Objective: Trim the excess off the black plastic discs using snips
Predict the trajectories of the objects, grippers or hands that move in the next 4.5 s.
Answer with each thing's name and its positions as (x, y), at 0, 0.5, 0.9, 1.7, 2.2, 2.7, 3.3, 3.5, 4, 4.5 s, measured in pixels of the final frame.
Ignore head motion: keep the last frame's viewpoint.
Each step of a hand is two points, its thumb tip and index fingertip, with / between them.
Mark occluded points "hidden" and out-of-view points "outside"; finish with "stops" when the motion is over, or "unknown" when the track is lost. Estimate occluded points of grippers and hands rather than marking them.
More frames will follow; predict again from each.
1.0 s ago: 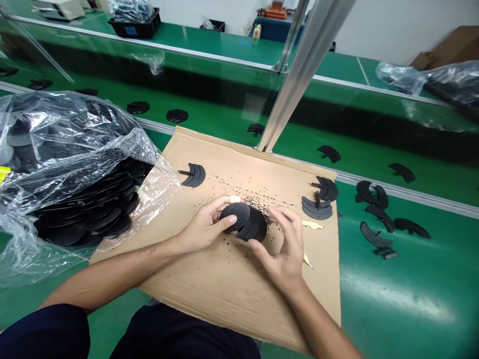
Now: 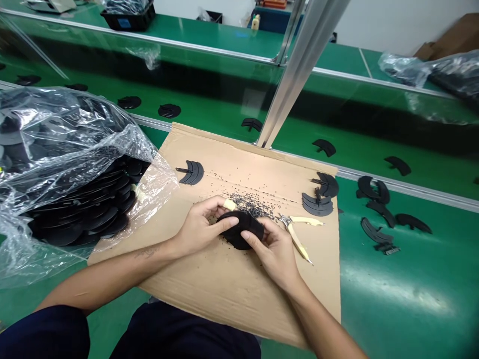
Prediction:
yellow-handled snips: (298, 229) (298, 229) (298, 229) (298, 229) (298, 229) (290, 215) (256, 233) (256, 234) (263, 235) (268, 246)
black plastic disc: (239, 229) (238, 232) (241, 232) (241, 236) (233, 227) (219, 219) (225, 224) (225, 225) (229, 226) (242, 230)
left hand: (240, 217)/(235, 213) (242, 226)/(240, 216) (243, 235)/(249, 219) (239, 238)/(249, 228) (242, 233)/(247, 220) (238, 228)/(237, 211) (240, 234)/(239, 221) (240, 235)/(239, 223) (244, 237)/(241, 220) (231, 223)/(244, 222)
right hand: (243, 229)/(247, 229) (240, 231)/(246, 241) (244, 234)/(241, 233) (243, 237)/(239, 239) (254, 233)/(252, 213) (284, 216)/(278, 200) (251, 238)/(248, 218) (251, 237)/(249, 218) (243, 239)/(252, 219) (257, 238)/(253, 224)

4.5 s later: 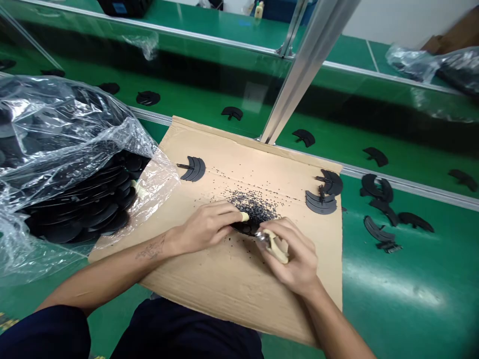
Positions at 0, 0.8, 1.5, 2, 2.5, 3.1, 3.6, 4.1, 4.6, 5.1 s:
yellow-handled snips: (273, 244) (269, 232) (269, 237) (283, 222) (292, 216) (295, 213) (302, 215) stops
black plastic disc: (245, 227) (243, 227) (244, 234) (252, 216) (218, 96) (189, 101) stops
black plastic disc: hidden hidden hidden hidden hidden hidden hidden (135, 160) (137, 156) (248, 219)
curved black plastic piece: (232, 113) (232, 113) (232, 113) (232, 113) (232, 113) (245, 105) (259, 231) (287, 223) (289, 228) (278, 236)
left hand: (234, 220)/(247, 220) (238, 223)/(248, 218) (242, 230)/(248, 224) (242, 208)/(239, 210) (211, 106)/(212, 100) (231, 108)/(226, 104) (250, 226)/(261, 225) (122, 170)/(126, 170) (119, 139)/(124, 144) (249, 215)/(266, 198)
right hand: (261, 236)/(258, 222) (268, 227)/(260, 212) (273, 229)/(261, 219) (275, 219)/(277, 207) (292, 211)/(292, 209) (288, 212)/(291, 208) (267, 228)/(257, 211) (277, 216)/(274, 207) (274, 216)/(268, 212) (270, 227)/(262, 219)

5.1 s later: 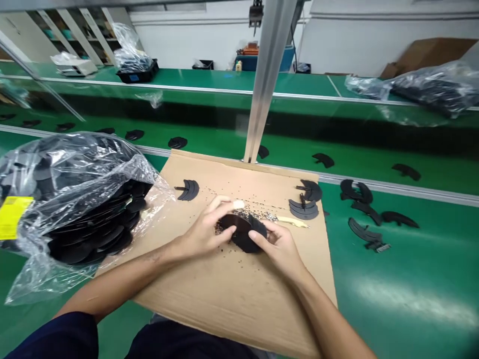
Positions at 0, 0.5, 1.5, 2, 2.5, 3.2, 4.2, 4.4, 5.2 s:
yellow-handled snips: (284, 220) (284, 220) (284, 220) (284, 220) (284, 220) (284, 220) (271, 224) (261, 219) (249, 234)
black plastic disc: (232, 225) (225, 224) (234, 238) (234, 241) (236, 240) (235, 245) (225, 230) (221, 226) (225, 232)
curved black plastic piece: (251, 233) (249, 228) (245, 238) (245, 239) (241, 240) (240, 244) hidden hidden hidden
left hand: (233, 222)/(244, 206) (228, 217)/(226, 212) (234, 228)/(234, 222) (237, 233)/(237, 231) (239, 246)/(243, 231) (239, 245)/(243, 236) (232, 232)/(234, 222) (233, 231)/(232, 217) (234, 236)/(237, 227)
right hand: (249, 229)/(246, 226) (247, 226)/(249, 229) (236, 238)/(243, 242) (237, 236)/(252, 248) (239, 241)/(241, 245) (238, 245)/(242, 251) (269, 226)/(276, 214) (263, 224)/(259, 211) (250, 240)/(244, 226)

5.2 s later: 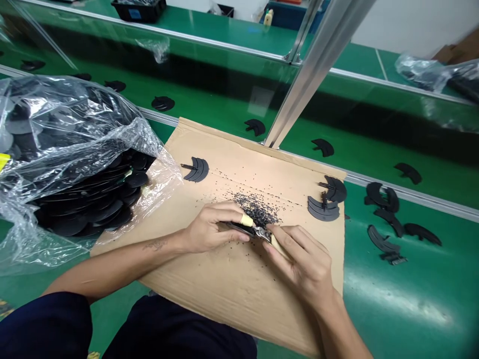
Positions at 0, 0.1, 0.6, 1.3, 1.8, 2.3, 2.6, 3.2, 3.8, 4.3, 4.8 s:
yellow-handled snips: (272, 240) (272, 241) (278, 239) (277, 238) (276, 240) (276, 245) (277, 232) (290, 219) (286, 222) (299, 223) (299, 223)
black plastic disc: (241, 229) (242, 230) (244, 229) (254, 235) (253, 238) (259, 245) (252, 237) (249, 186) (215, 107) stops
curved black plastic piece: (255, 127) (255, 127) (255, 127) (255, 127) (255, 127) (255, 127) (255, 127) (255, 127) (248, 125) (275, 233) (294, 245)
left hand: (252, 238)/(256, 226) (253, 238)/(256, 227) (250, 233)/(250, 222) (240, 224)/(254, 222) (242, 226)/(256, 224) (246, 234)/(259, 232) (244, 237)/(257, 228) (234, 167)/(237, 178) (248, 124)/(245, 119) (258, 208)/(261, 211) (140, 168)/(141, 171)
right hand: (266, 240)/(263, 226) (268, 240)/(265, 226) (263, 233)/(265, 220) (276, 233)/(267, 218) (274, 234)/(265, 219) (276, 236)/(263, 226) (277, 229)/(268, 216) (289, 216)/(289, 213) (283, 220)/(285, 219) (272, 232)/(276, 205) (274, 229)/(268, 221)

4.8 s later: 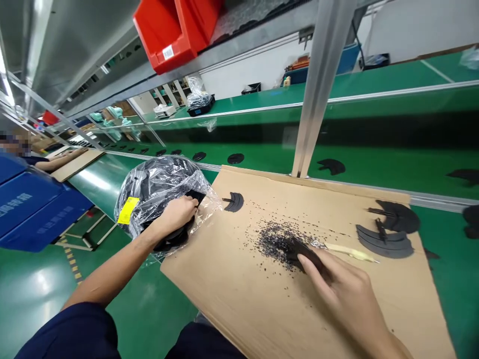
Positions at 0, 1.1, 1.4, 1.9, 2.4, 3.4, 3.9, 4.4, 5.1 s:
yellow-handled snips: (341, 250) (341, 250) (341, 250) (341, 250) (341, 250) (341, 250) (341, 250) (341, 250) (323, 260)
black plastic disc: (195, 198) (279, 254) (270, 245) (277, 262) (281, 264) (281, 271) (278, 275) (275, 273) (263, 242)
curved black plastic piece: (305, 256) (298, 257) (290, 252) (286, 256) (288, 257) (276, 259) (275, 262) (272, 260) hidden
left hand: (193, 205)/(194, 207) (277, 257)/(284, 261) (270, 245)/(277, 230) (278, 253)/(274, 244) (280, 254)/(271, 246) (279, 271)/(288, 261) (281, 276)/(285, 267) (284, 288)/(292, 267) (273, 242)/(275, 239)
right hand: (304, 256)/(299, 250) (294, 255)/(295, 265) (293, 257)/(295, 260) (284, 265)/(287, 265) (285, 265)/(288, 268) (284, 273)/(288, 282) (284, 273)/(290, 288) (281, 272)/(283, 285) (314, 260)/(319, 243)

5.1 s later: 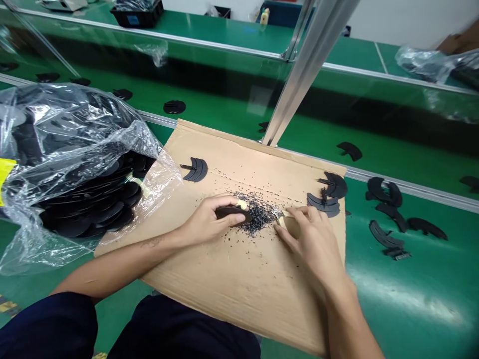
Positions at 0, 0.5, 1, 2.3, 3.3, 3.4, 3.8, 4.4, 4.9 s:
yellow-handled snips: (282, 221) (272, 231) (270, 234) (286, 240) (273, 238) (273, 239) (276, 234) (286, 222) (287, 223)
black plastic disc: (233, 213) (235, 219) (239, 224) (248, 226) (249, 235) (251, 232) (248, 226) (251, 187) (225, 121)
left hand: (244, 213)/(246, 209) (248, 223)/(248, 215) (250, 230)/(250, 221) (238, 221)/(252, 217) (242, 228)/(254, 225) (244, 229)/(253, 223) (244, 227)/(252, 218) (239, 189)/(249, 185) (238, 119)/(235, 116)
right hand: (276, 223)/(282, 207) (267, 233)/(264, 213) (264, 237)/(260, 220) (277, 233)/(271, 221) (277, 232)/(264, 222) (274, 231)/(263, 224) (275, 227)/(265, 217) (286, 217)/(286, 211) (280, 216)/(287, 216)

